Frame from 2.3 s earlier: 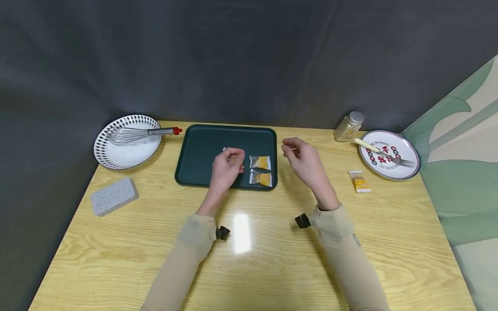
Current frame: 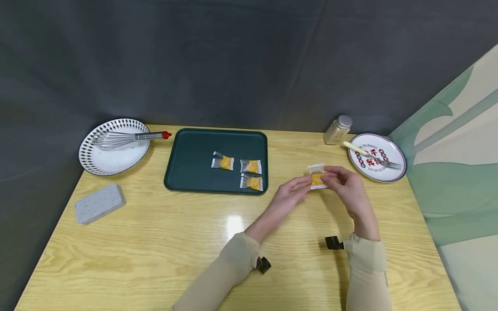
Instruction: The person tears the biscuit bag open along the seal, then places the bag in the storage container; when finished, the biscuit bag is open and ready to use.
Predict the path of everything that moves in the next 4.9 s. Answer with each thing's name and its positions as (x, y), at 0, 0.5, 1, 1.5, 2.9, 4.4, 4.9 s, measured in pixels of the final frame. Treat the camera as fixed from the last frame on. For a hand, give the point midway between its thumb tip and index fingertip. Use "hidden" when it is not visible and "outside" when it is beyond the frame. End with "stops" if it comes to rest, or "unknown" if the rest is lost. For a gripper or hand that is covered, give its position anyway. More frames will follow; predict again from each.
yellow biscuit bag: (317, 178) (279, 187) (266, 194) (262, 193) (253, 193) (249, 187) (241, 180)
left hand: (317, 181) (282, 174) (273, 179) (269, 177) (261, 177) (256, 174) (248, 169)
right hand: (329, 173) (291, 184) (278, 182) (273, 181) (264, 181) (258, 191) (254, 197)

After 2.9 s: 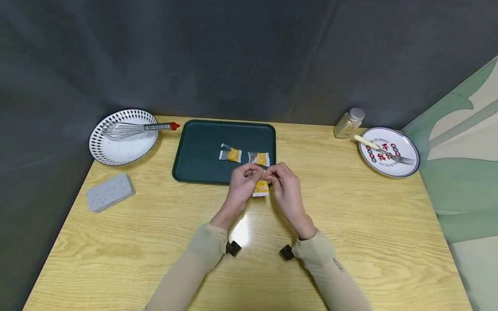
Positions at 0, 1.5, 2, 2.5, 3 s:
yellow biscuit bag: (261, 187) (257, 180) (250, 174) (251, 182) (233, 174)
left hand: (269, 171) (264, 168) (256, 162) (254, 166) (229, 166)
right hand: (272, 175) (267, 185) (262, 191) (263, 165) (249, 171)

